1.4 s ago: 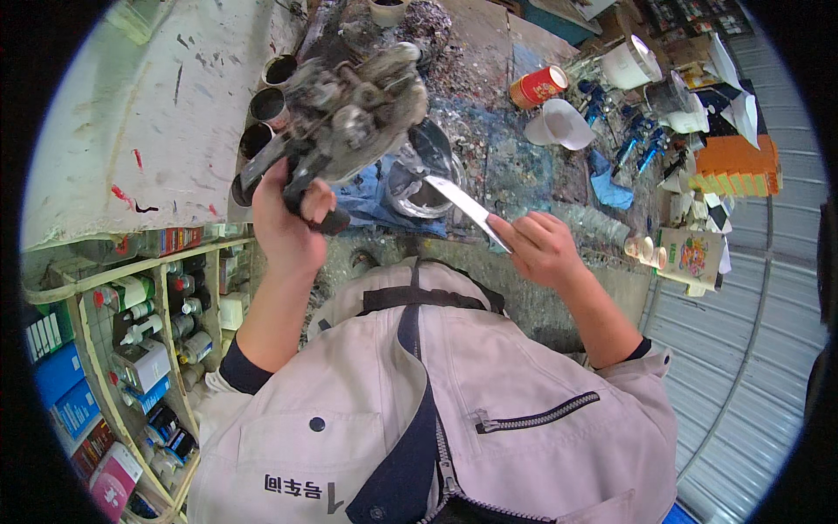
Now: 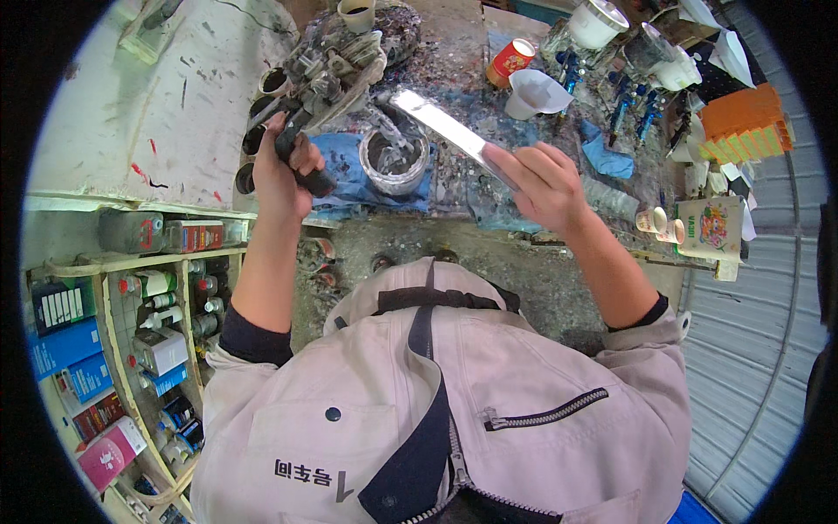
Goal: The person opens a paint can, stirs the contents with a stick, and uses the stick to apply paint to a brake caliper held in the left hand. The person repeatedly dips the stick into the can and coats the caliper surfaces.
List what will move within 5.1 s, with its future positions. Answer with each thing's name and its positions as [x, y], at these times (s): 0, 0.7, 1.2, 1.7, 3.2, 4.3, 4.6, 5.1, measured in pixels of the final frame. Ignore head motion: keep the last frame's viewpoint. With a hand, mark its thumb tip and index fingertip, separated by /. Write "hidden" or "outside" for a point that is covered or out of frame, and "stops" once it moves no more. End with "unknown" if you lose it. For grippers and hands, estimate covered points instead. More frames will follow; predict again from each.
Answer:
paint-crusted mixing lid with handle: [327, 81] [327, 76] [326, 100] [340, 70] [380, 137] [392, 128] [419, 124] [393, 146]
flat metal stirring stick: [452, 131] [486, 120] [471, 138] [460, 125] [551, 208] [550, 450] [534, 508] [520, 494]
left hand: [271, 119]/[292, 138] [267, 112]/[284, 134] [263, 134]/[282, 144] [256, 112]/[282, 132] [281, 157]/[292, 149] [328, 124]/[316, 146] [317, 118]/[306, 136] [265, 149]/[259, 160]
right hand: [511, 178]/[491, 151] [526, 160]/[519, 155] [522, 153]/[515, 159] [501, 164]/[491, 163] [563, 255]/[567, 235] [539, 458]/[545, 456] [524, 515]/[518, 512] [522, 503]/[514, 502]

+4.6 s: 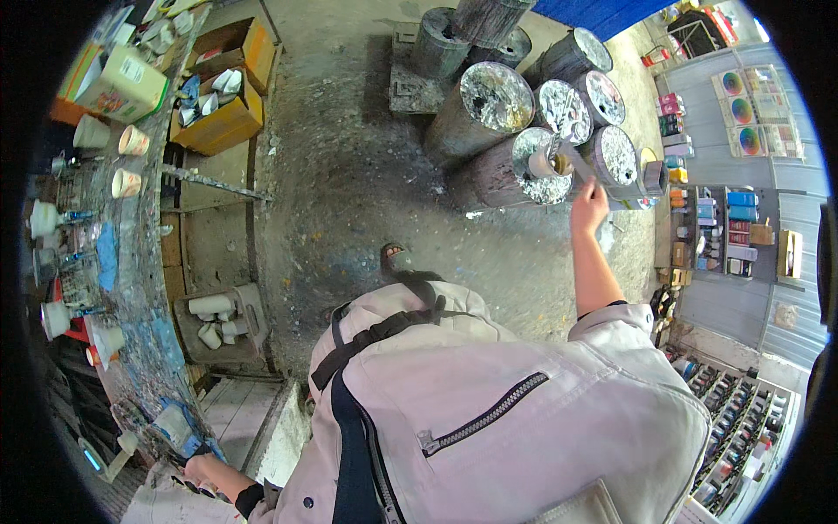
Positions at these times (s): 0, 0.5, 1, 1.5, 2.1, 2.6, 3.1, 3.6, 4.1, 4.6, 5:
paint-crusted mixing lid with handle: [147, 435] [162, 443] [162, 447] [162, 447] [166, 440] [161, 412] [156, 417] [158, 427] [157, 430] [157, 421] [155, 417]
paint can with blue and white label: [172, 423] [172, 423] [172, 423] [172, 423] [179, 420] [182, 414] [176, 431] [180, 422] [179, 440] hidden hidden
left hand: [179, 468]/[196, 464] [206, 492]/[220, 489] [236, 494]/[240, 491] [185, 470]/[179, 472] [197, 454]/[193, 458] [185, 420]/[188, 424] [188, 415]/[169, 426] [181, 400]/[175, 420] [168, 444]/[161, 448] [165, 433]/[176, 439] [161, 428]/[175, 426]
right hand: [586, 179]/[582, 185] [579, 165]/[579, 174] [576, 153]/[579, 154] [187, 361]/[188, 352] [193, 419]/[163, 388] [175, 384]/[164, 385] [176, 407]/[176, 402] [183, 432]/[185, 425] [147, 410]/[139, 397] [150, 406]/[144, 385] [151, 405]/[149, 384]

